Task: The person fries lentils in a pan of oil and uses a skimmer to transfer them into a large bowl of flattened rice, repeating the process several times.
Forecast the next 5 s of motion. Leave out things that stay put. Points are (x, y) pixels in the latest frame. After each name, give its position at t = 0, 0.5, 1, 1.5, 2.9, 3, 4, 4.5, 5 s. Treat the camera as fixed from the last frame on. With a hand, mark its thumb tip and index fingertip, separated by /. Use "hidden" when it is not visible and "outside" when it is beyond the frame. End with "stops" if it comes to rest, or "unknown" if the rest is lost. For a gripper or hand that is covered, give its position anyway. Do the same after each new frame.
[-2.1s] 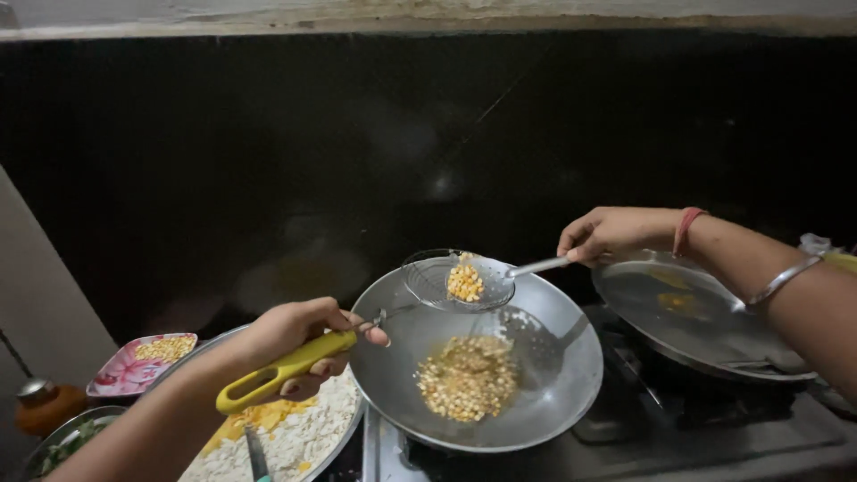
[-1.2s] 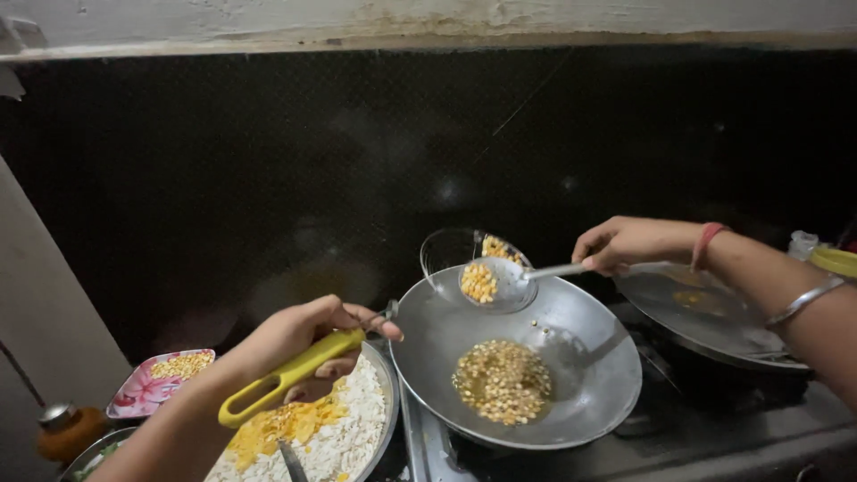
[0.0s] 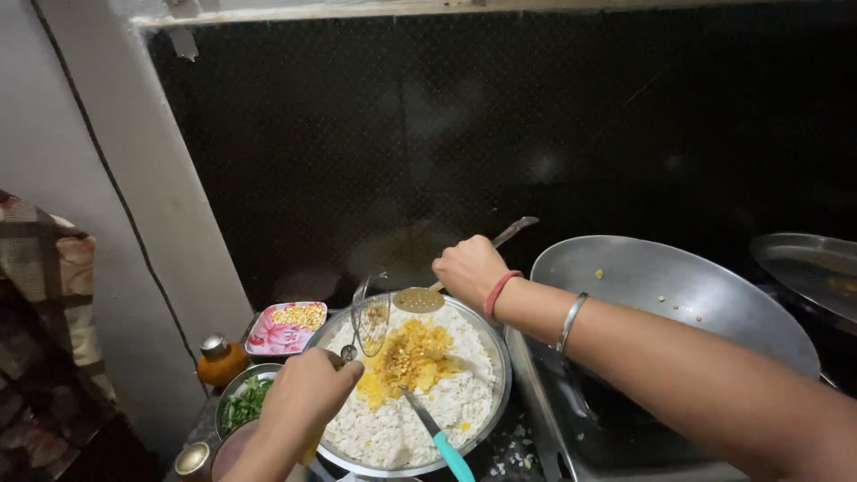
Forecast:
wire skimmer with yellow handle: (348, 353) (351, 342) (341, 328) (358, 284) (594, 312) (594, 313) (566, 307) (561, 309) (556, 315)
perforated steel ladle: (462, 270) (462, 256) (478, 246) (789, 220) (721, 285) (723, 271) (760, 262) (700, 277) (751, 304)
left hand: (356, 369)/(337, 386) (355, 361)/(343, 362) (342, 348)/(335, 353) (342, 284)/(356, 311) (586, 287)/(578, 334) (585, 288)/(579, 335) (560, 281)/(557, 327) (555, 286)/(551, 329) (548, 294)/(546, 337)
right hand: (450, 275)/(458, 280) (447, 275)/(451, 275) (480, 253)/(478, 254) (803, 225)/(770, 214) (752, 285)/(710, 288) (754, 274)/(716, 274) (753, 263)/(751, 266) (727, 275)/(688, 281) (763, 301)/(732, 304)

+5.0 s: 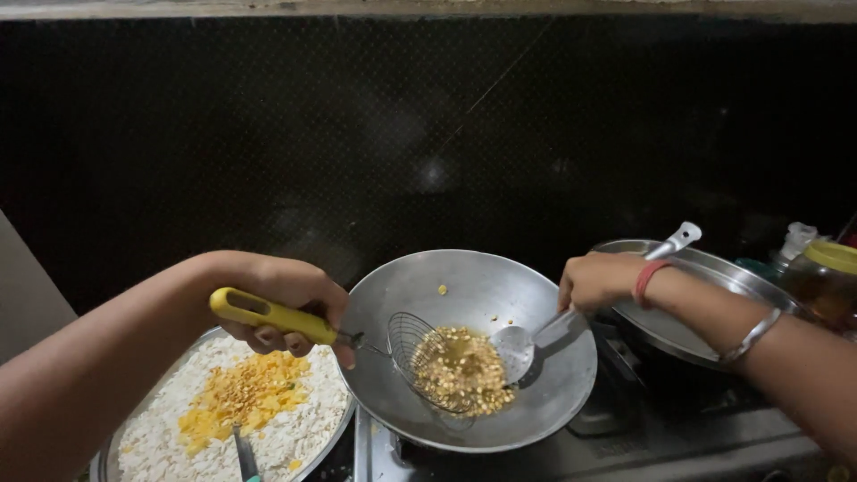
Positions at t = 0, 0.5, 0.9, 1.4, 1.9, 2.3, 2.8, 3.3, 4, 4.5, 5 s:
wire skimmer with yellow handle: (348, 340) (346, 345) (310, 319) (283, 294) (271, 287) (277, 295) (274, 293) (264, 288) (283, 300) (300, 326) (320, 344)
perforated steel ladle: (576, 308) (551, 291) (582, 315) (493, 338) (507, 327) (588, 280) (526, 311) (490, 334) (561, 281) (580, 299) (598, 321)
left hand: (335, 319)/(340, 364) (330, 323)/(338, 367) (293, 297)/(301, 338) (262, 271)/(281, 312) (246, 262)/(265, 308) (254, 272)/(275, 312) (250, 270)/(271, 313) (238, 261)/(260, 307) (256, 278)/(283, 317) (270, 310)/(305, 348) (287, 337)/(324, 369)
right hand: (582, 305)/(563, 309) (564, 291)/(547, 290) (590, 310)/(570, 313) (505, 333)/(497, 341) (521, 322)/(514, 327) (594, 279)/(586, 285) (532, 310)/(520, 309) (500, 329)/(495, 337) (575, 278)/(564, 288) (586, 289)/(588, 294) (584, 319)/(586, 321)

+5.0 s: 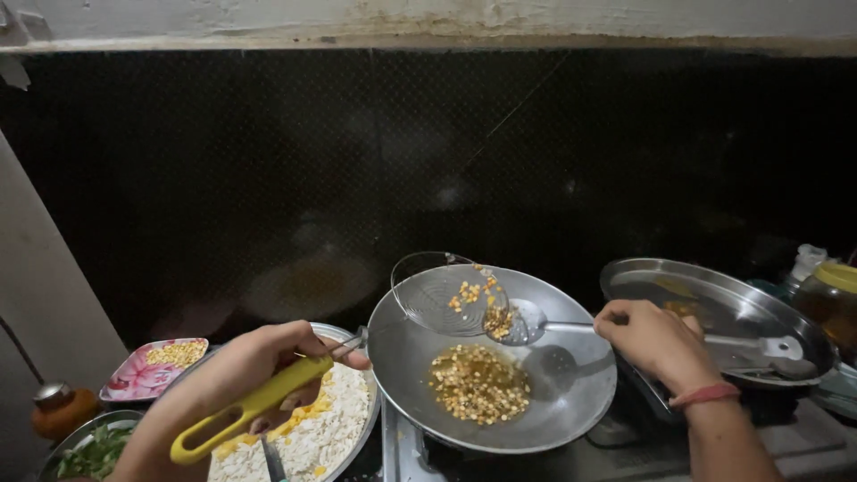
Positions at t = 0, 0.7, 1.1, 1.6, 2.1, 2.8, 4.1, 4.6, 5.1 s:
wire skimmer with yellow handle: (348, 345) (347, 361) (349, 374) (339, 378) (277, 377) (191, 435) (181, 399) (280, 398) (331, 365)
perforated steel ladle: (609, 331) (609, 326) (614, 342) (609, 347) (572, 334) (352, 380) (310, 363) (584, 292) (631, 319)
left hand: (318, 338)/(351, 370) (309, 354)/(355, 385) (314, 370)/(354, 397) (301, 375)/(346, 401) (235, 388)/(293, 401) (192, 447)/(191, 453) (165, 426)/(195, 418) (239, 406)/(268, 416) (302, 388)/(322, 391)
right hand: (596, 327)/(597, 331) (592, 329)/(593, 331) (596, 341)/(598, 343) (597, 347)/(600, 348) (559, 336)/(565, 336) (346, 372)/(344, 373) (306, 366)/(308, 340) (551, 294)/(554, 276) (629, 321)/(617, 316)

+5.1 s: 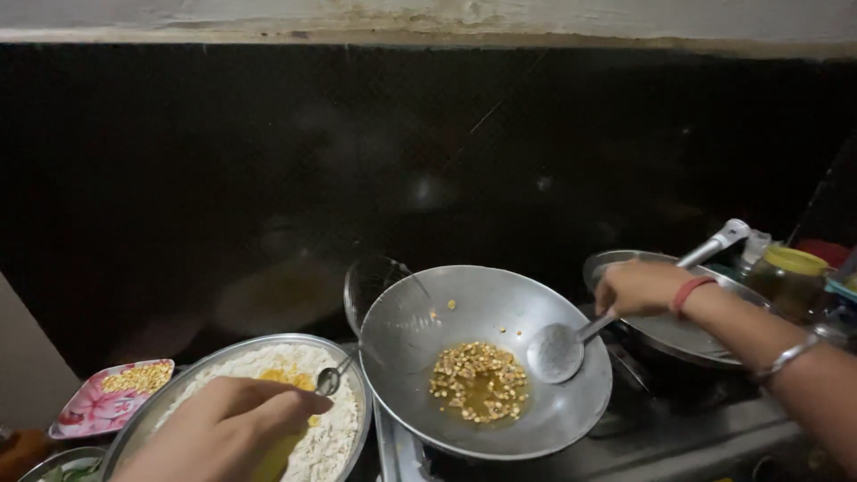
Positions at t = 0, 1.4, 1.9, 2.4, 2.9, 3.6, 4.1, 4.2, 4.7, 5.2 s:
wire skimmer with yellow handle: (328, 382) (267, 412) (276, 409) (265, 422) (265, 425) (284, 423) (278, 429) (274, 433) (285, 421) (295, 419)
perforated steel ladle: (616, 312) (508, 331) (578, 296) (499, 343) (502, 332) (563, 298) (494, 335) (487, 336) (513, 320) (572, 292)
left hand: (300, 409)/(319, 410) (217, 440)/(251, 440) (230, 448)/(257, 444) (219, 467)/(243, 456) (218, 456)/(245, 457) (233, 462)/(264, 457) (229, 466)/(254, 462) (227, 463)/(252, 462) (243, 460)/(268, 456) (264, 449)/(280, 451)
right hand: (614, 314)/(602, 309) (520, 328)/(515, 332) (578, 299)/(576, 299) (507, 340)/(502, 342) (512, 328)/(505, 331) (566, 309)/(562, 305) (503, 331)/(497, 335) (497, 332)/(491, 336) (523, 316)/(519, 322) (573, 296)/(569, 298)

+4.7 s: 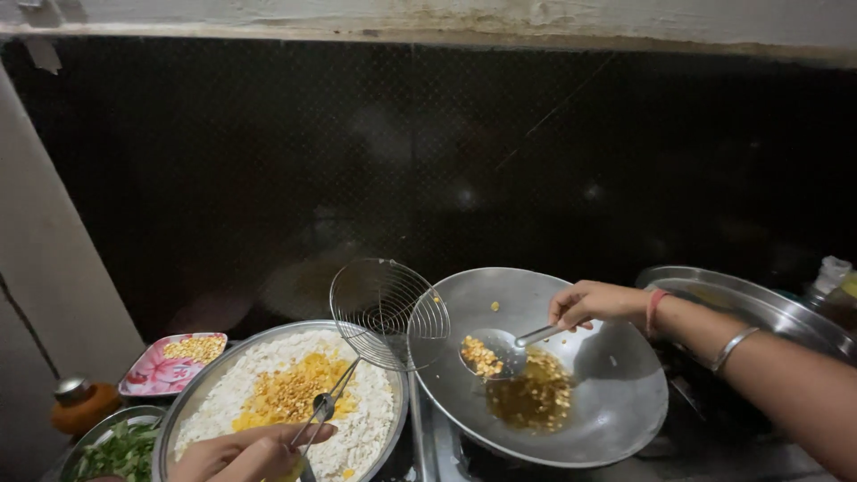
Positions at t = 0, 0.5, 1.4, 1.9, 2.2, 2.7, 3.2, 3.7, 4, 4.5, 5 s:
wire skimmer with yellow handle: (323, 406) (332, 406) (330, 411) (375, 403) (433, 408) (441, 407) (441, 408) (425, 406) (415, 405) (404, 395) (398, 389)
perforated steel ladle: (552, 329) (616, 306) (540, 347) (603, 299) (613, 295) (609, 311) (614, 300) (696, 282) (662, 320) (558, 362) (549, 363)
left hand: (283, 438)/(305, 437) (303, 430)/(317, 434) (292, 441)/(309, 442) (351, 433)/(367, 428) (403, 423)/(424, 429) (406, 435)/(416, 446) (407, 440)/(410, 448) (399, 441)/(394, 448) (386, 434)/(391, 435) (376, 439)/(376, 445) (378, 445)/(367, 439)
right hand: (562, 326)/(558, 332) (617, 311)/(612, 313) (548, 344)/(543, 348) (616, 297)/(609, 304) (628, 292)/(620, 300) (606, 312)/(604, 313) (602, 309)/(598, 300) (656, 280)/(657, 277) (637, 324)/(638, 323) (565, 360)/(560, 361) (557, 364)/(551, 366)

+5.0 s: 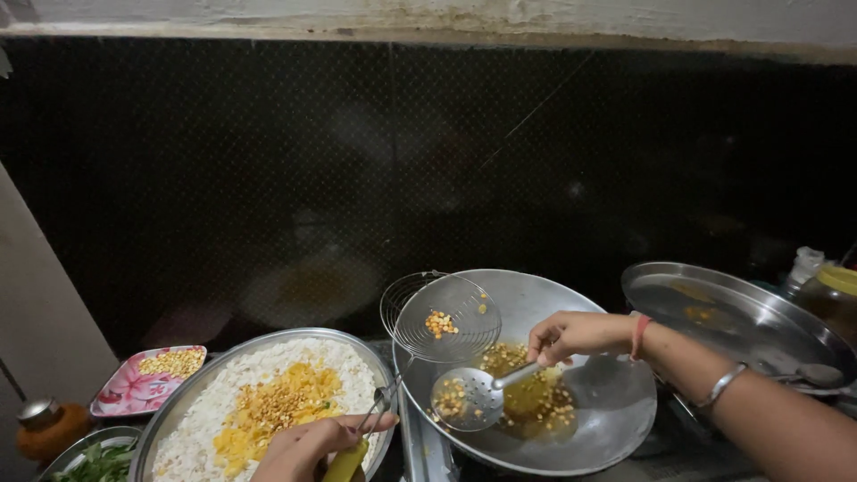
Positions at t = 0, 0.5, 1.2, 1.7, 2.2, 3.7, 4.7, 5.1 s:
wire skimmer with yellow handle: (382, 399) (386, 395) (435, 410) (435, 408) (433, 409) (396, 415) (420, 415) (433, 418)
perforated steel ladle: (536, 366) (612, 345) (629, 299) (630, 301) (646, 308) (548, 348) (621, 287) (606, 297)
left hand: (362, 459)/(350, 452) (343, 438)/(365, 438) (402, 445)/(408, 456) (404, 443)/(410, 455) (401, 443)/(405, 447) (370, 460)/(384, 451) (392, 453)/(408, 457) (404, 457)/(422, 458)
right hand: (544, 366)/(538, 368) (614, 342)/(614, 348) (605, 304)/(605, 297) (613, 306)/(611, 293) (641, 321)/(636, 300) (560, 358)/(547, 344) (616, 301)/(613, 292) (625, 311)/(586, 286)

